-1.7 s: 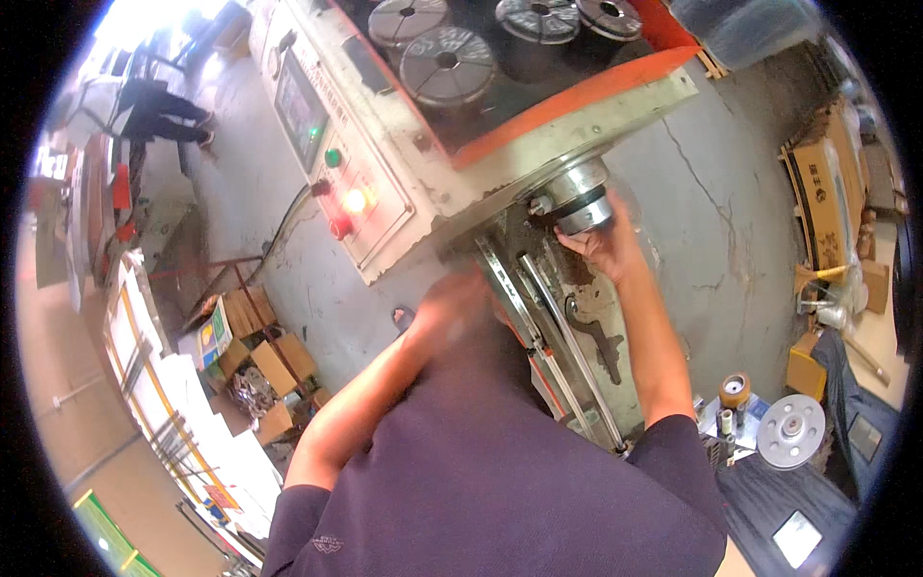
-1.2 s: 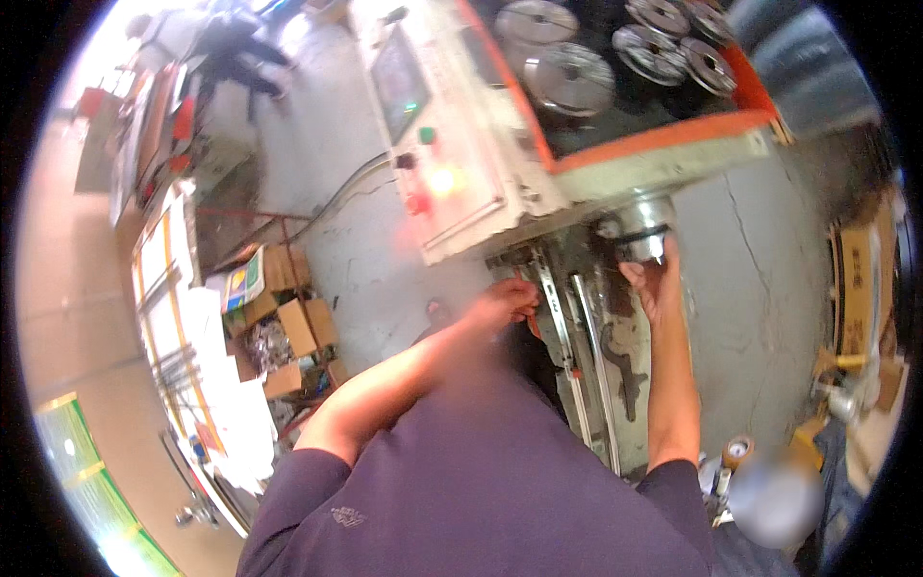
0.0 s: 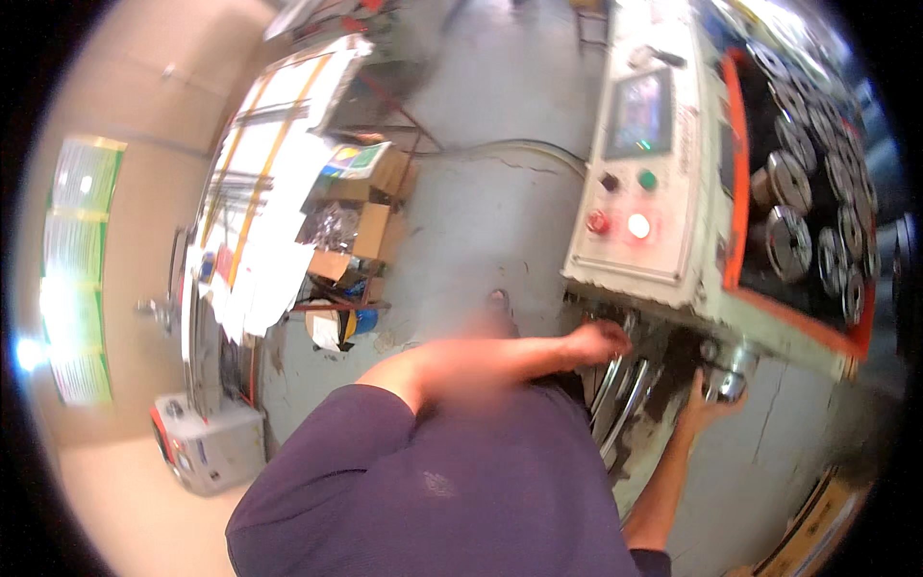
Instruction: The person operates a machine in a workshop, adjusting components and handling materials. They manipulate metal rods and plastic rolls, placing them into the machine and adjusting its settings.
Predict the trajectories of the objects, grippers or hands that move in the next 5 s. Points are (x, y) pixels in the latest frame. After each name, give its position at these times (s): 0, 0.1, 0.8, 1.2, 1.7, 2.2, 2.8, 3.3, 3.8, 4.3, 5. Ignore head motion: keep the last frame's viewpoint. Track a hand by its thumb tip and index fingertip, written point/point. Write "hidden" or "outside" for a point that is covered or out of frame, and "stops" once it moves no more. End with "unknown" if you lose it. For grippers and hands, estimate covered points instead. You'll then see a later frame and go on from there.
left hand: (631, 351)/(628, 351) (629, 346)/(628, 345) (479, 281)/(487, 279) (347, 295)/(353, 294) (299, 346)/(306, 344) (252, 326)/(242, 323) (254, 325)/(246, 319) (262, 343)/(254, 337) (295, 382)/(294, 380) (325, 396)/(330, 397) (334, 401)/(341, 402)
right hand: (707, 375)/(744, 391) (707, 370)/(746, 388) (554, 359)/(562, 366) (232, 317)/(234, 325) (150, 369)/(148, 378) (228, 312)/(230, 312) (257, 300)/(252, 292) (255, 298)/(248, 287) (257, 290)/(252, 277) (261, 302)/(256, 287) (264, 311)/(257, 299)

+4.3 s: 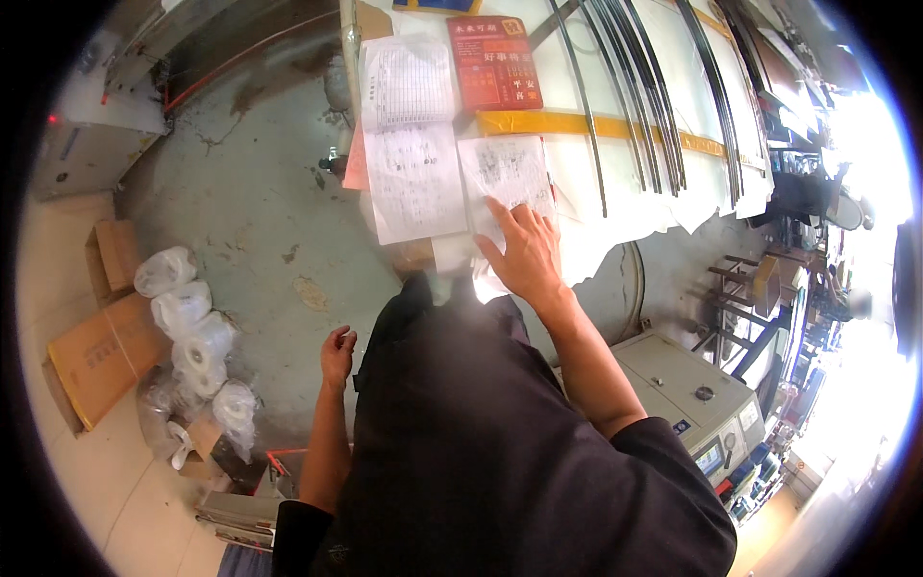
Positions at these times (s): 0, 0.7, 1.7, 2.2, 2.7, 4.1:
left hand: (353, 333)/(349, 328) (354, 339)/(350, 334) (390, 257)/(381, 232) (393, 250)/(393, 230) (430, 268)/(406, 219) (423, 479)/(440, 475)
right hand: (485, 240)/(495, 201) (478, 267)/(484, 229) (512, 259)/(515, 234) (518, 255)/(518, 245) (503, 279)/(502, 269) (424, 505)/(431, 498)

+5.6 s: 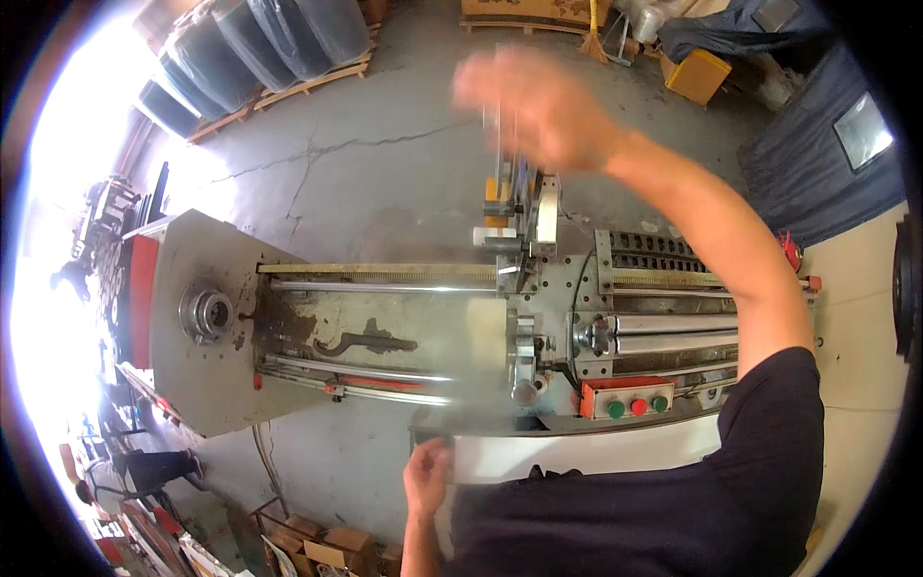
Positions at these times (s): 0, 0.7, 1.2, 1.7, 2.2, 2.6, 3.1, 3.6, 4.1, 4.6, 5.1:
grey metal disc with holes: (490, 156) (490, 156) (506, 118) (504, 111) (498, 119) (496, 117) (493, 120) (466, 126) (420, 430) (447, 447) (447, 451)
smaller clear tape roll: hidden hidden hidden (515, 118) (515, 118) (515, 118) (515, 118) (515, 118) (515, 118) (512, 128) (504, 145)
left hand: (445, 452)/(441, 441) (475, 139)/(467, 113) (492, 110)/(499, 106) (492, 121)/(491, 95) (463, 103)/(476, 130) (480, 95)/(484, 106) (481, 100)/(486, 109) (449, 108)/(458, 120) (427, 435)/(402, 419) (464, 456)/(434, 438) (446, 496)/(423, 487)
right hand: (494, 96)/(478, 69) (518, 43)/(518, 49) (515, 38)/(516, 66) (513, 40)/(516, 60) (516, 39)/(530, 69) (517, 37)/(529, 67) (516, 38)/(529, 66) (518, 36)/(530, 65) (533, 29)/(537, 23) (504, 138)/(493, 112) (517, 155)/(508, 131)

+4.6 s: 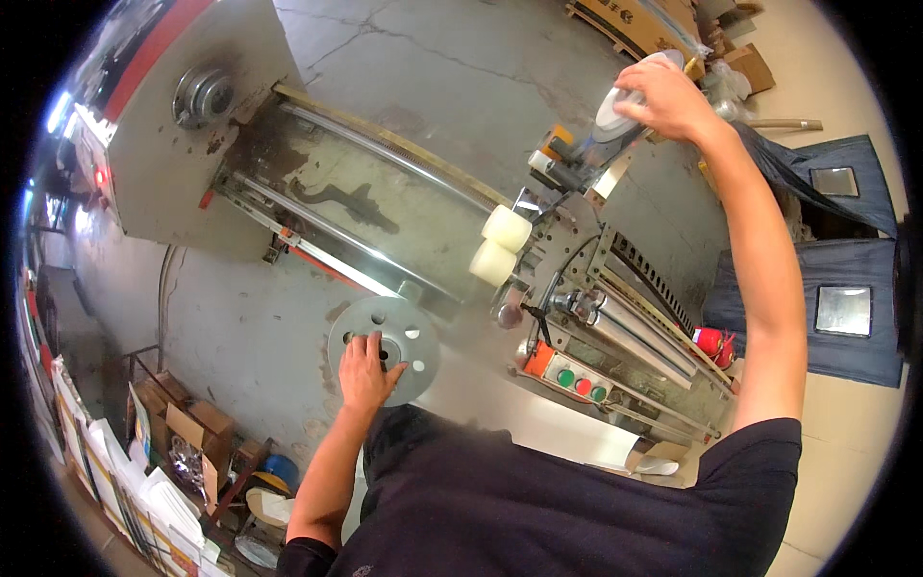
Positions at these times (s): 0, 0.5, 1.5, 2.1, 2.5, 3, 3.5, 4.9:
smaller clear tape roll: (627, 98) (610, 105) (691, 342) (374, 554) (410, 572) outside (511, 552) (502, 552)
left hand: (399, 366)/(377, 334) (365, 404)/(346, 384) (402, 409)/(413, 392) (444, 496)/(453, 484) (435, 476)/(435, 468) (495, 505)/(491, 501) (469, 529)/(467, 521) (497, 527)/(500, 523)
right hand: (623, 100)/(623, 77) (621, 117)/(620, 98) (687, 410)/(687, 321) (379, 566)/(380, 555) outside/(410, 576) outside (509, 558)/(507, 557) (511, 524)/(512, 523)

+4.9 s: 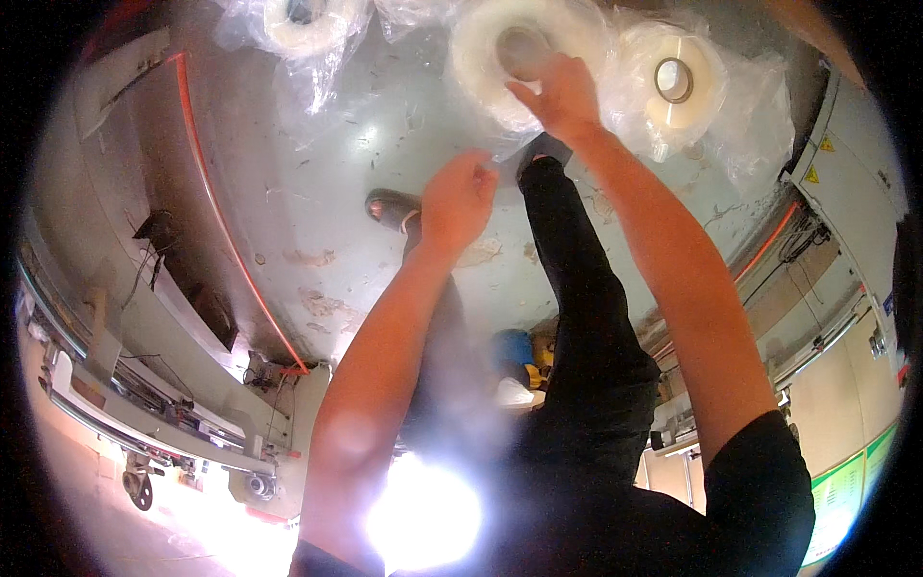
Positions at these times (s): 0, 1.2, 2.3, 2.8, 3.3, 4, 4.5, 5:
larger clear tape roll: (522, 52) (486, 174) (311, 528) outside (247, 575) (199, 543) (154, 487) (135, 481)
left hand: (489, 176)/(484, 156) (498, 249)/(488, 199) (328, 556)/(322, 518) outside/(243, 567) outside/(244, 564) (202, 545)/(199, 537) (156, 491)/(151, 479) (146, 483)/(137, 476)
right hand: (517, 87)/(523, 74) (558, 71)/(564, 60) (379, 339)/(364, 308) (269, 552)/(273, 540) (225, 507)/(236, 504) unknown

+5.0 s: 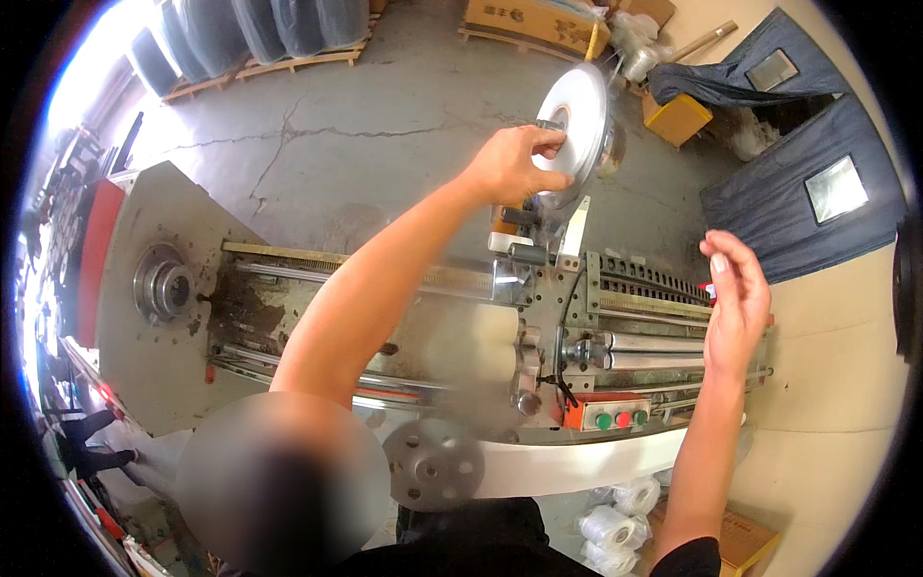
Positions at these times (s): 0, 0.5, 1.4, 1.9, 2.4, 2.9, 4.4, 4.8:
grey metal disc with holes: (431, 464) (431, 464) (431, 464) (423, 462) (363, 382) (505, 132) (552, 129) (554, 138)
left hand: (563, 181)/(558, 138) (569, 180)/(558, 138) (456, 306)/(444, 284) (446, 478)/(425, 453) (358, 385)/(347, 371) (497, 112)/(496, 135) (532, 104)/(514, 137) (532, 108)/(520, 137)
right hand: (715, 255)/(711, 237) (577, 105)/(595, 62) (590, 73)/(585, 62) (583, 72)/(577, 50) (591, 79)/(584, 46) (602, 90)/(588, 60) (583, 89)/(584, 57) (589, 85)/(587, 54)

